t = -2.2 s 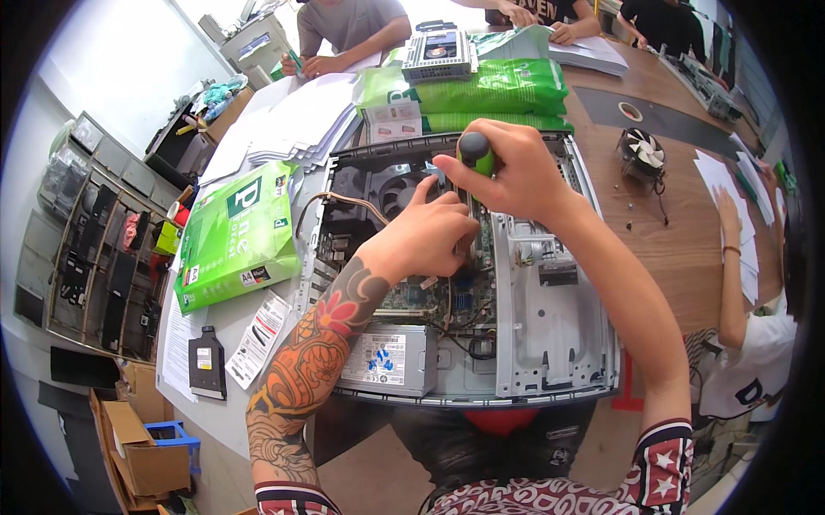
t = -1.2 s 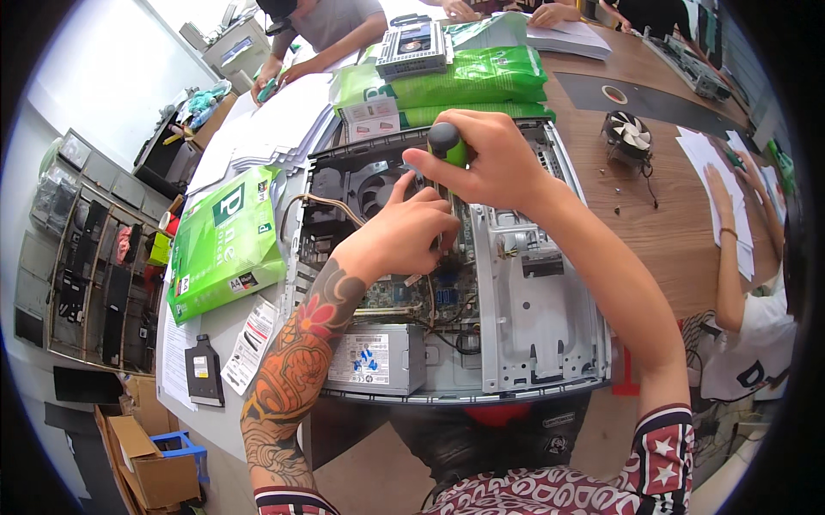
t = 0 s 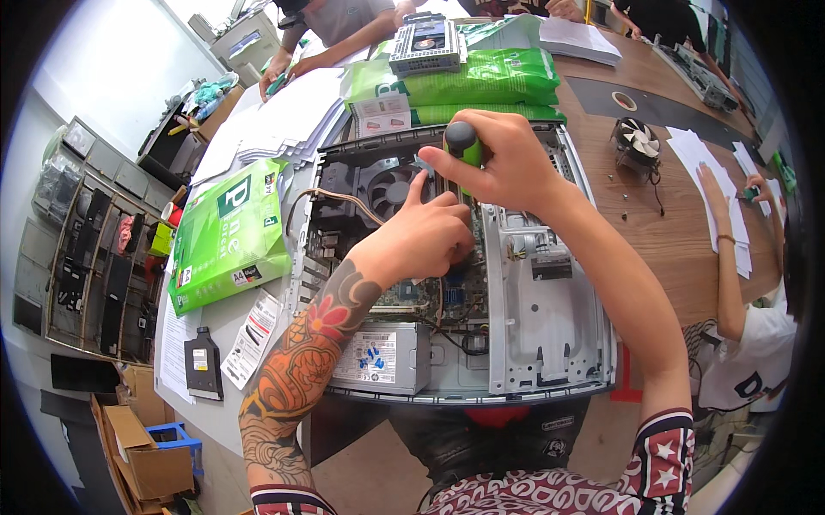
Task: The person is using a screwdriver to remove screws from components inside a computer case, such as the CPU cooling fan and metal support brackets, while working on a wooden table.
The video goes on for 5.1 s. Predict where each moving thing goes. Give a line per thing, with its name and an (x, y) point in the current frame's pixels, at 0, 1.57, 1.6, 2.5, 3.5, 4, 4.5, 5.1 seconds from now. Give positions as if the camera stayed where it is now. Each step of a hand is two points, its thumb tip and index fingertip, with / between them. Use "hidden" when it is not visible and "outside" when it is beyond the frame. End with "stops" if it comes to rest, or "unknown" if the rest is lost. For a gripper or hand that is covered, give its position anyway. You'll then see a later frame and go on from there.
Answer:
left hand: (435, 259)/(451, 250) (461, 257)/(456, 241) (462, 257)/(454, 242) (438, 253)/(454, 245) (456, 254)/(468, 243) (457, 252)/(462, 237) (463, 256)/(450, 240) (449, 255)/(461, 242)

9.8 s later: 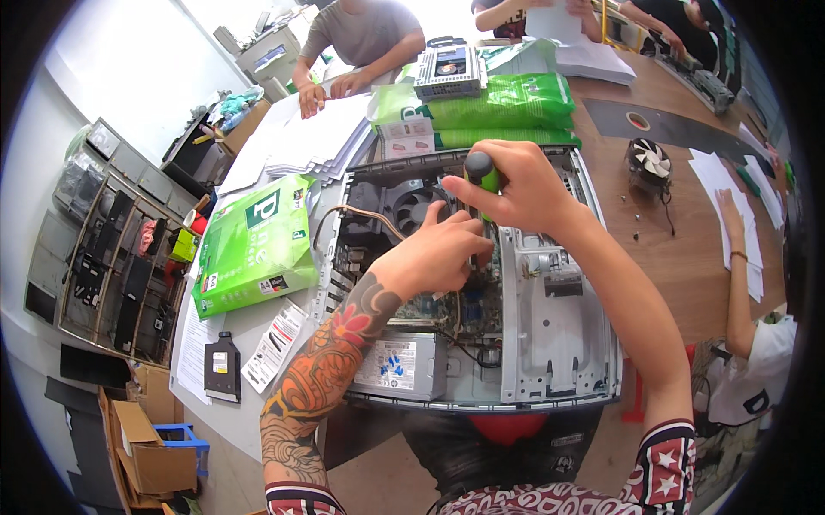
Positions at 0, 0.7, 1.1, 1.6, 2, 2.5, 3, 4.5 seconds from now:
left hand: (456, 272)/(474, 262) (473, 272)/(458, 263) (470, 275)/(467, 261) (468, 275)/(478, 258) (467, 277)/(472, 263) (475, 270)/(481, 259) (472, 270)/(475, 269) (457, 275)/(471, 261)

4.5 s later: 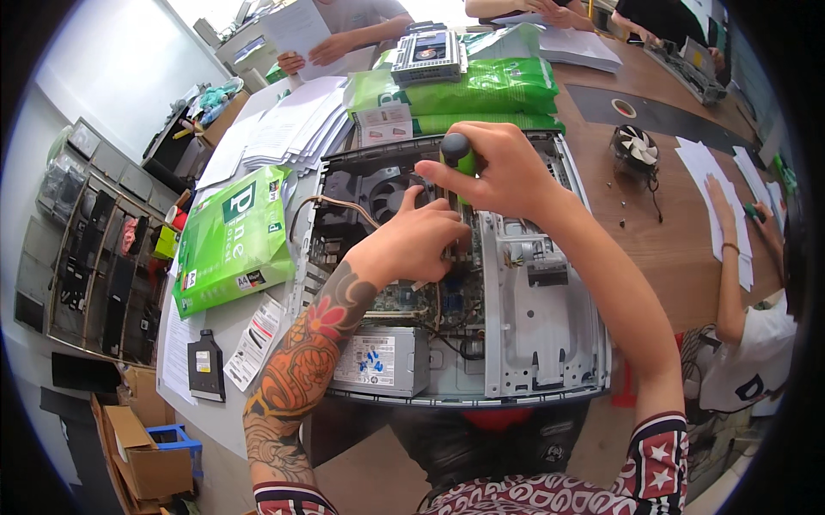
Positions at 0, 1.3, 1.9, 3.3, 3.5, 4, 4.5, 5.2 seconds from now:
green and black screwdriver: (460, 160) (455, 74) (436, 122) (446, 103) (450, 93) (442, 108) (440, 107) (435, 112)
left hand: (440, 265)/(453, 250) (470, 267)/(454, 255) (464, 263)/(455, 250) (456, 265)/(446, 253) stops
right hand: (421, 175)/(458, 160) (416, 80)/(443, 92) (398, 130)/(432, 118) (406, 105)/(439, 97) (408, 98)/(440, 95) (404, 114)/(435, 101) (401, 116)/(433, 100) (398, 125)/(429, 107)

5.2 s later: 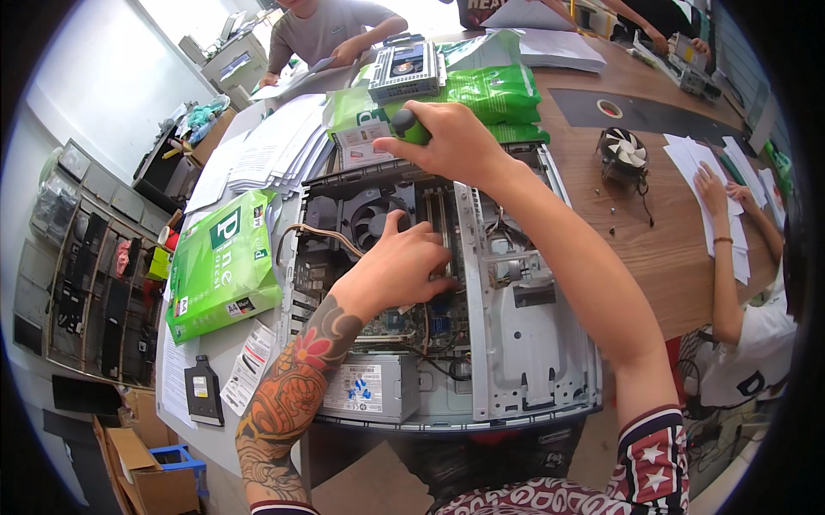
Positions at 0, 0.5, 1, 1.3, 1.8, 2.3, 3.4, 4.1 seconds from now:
right hand: (374, 148)/(407, 126) (371, 159)/(401, 133) (374, 145)/(409, 126) (376, 136)/(408, 123) (373, 145)/(405, 131) (367, 164)/(395, 135) (367, 159)/(402, 131) (383, 137)/(414, 119)

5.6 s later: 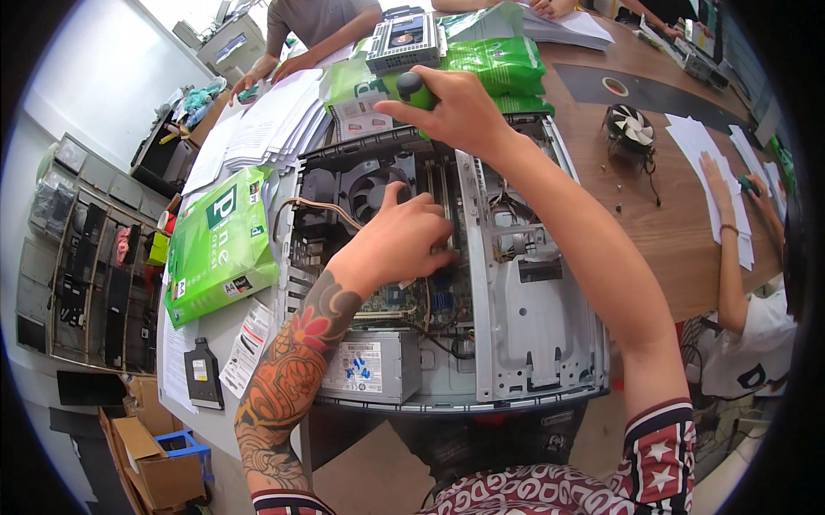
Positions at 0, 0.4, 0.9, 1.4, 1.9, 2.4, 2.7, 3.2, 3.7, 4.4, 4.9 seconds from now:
left hand: (446, 257)/(431, 246) (447, 257)/(432, 248) (449, 256)/(430, 248) (449, 258)/(429, 249) (450, 258)/(437, 242) (446, 254)/(440, 246) (451, 253)/(444, 240) (444, 258)/(448, 237) (434, 255)/(449, 242) (428, 257)/(451, 241) (437, 257)/(449, 241)
right hand: (375, 115)/(410, 89) (385, 109)/(413, 82) (378, 111)/(413, 96) (387, 102)/(415, 82) (390, 99)/(418, 84) stops

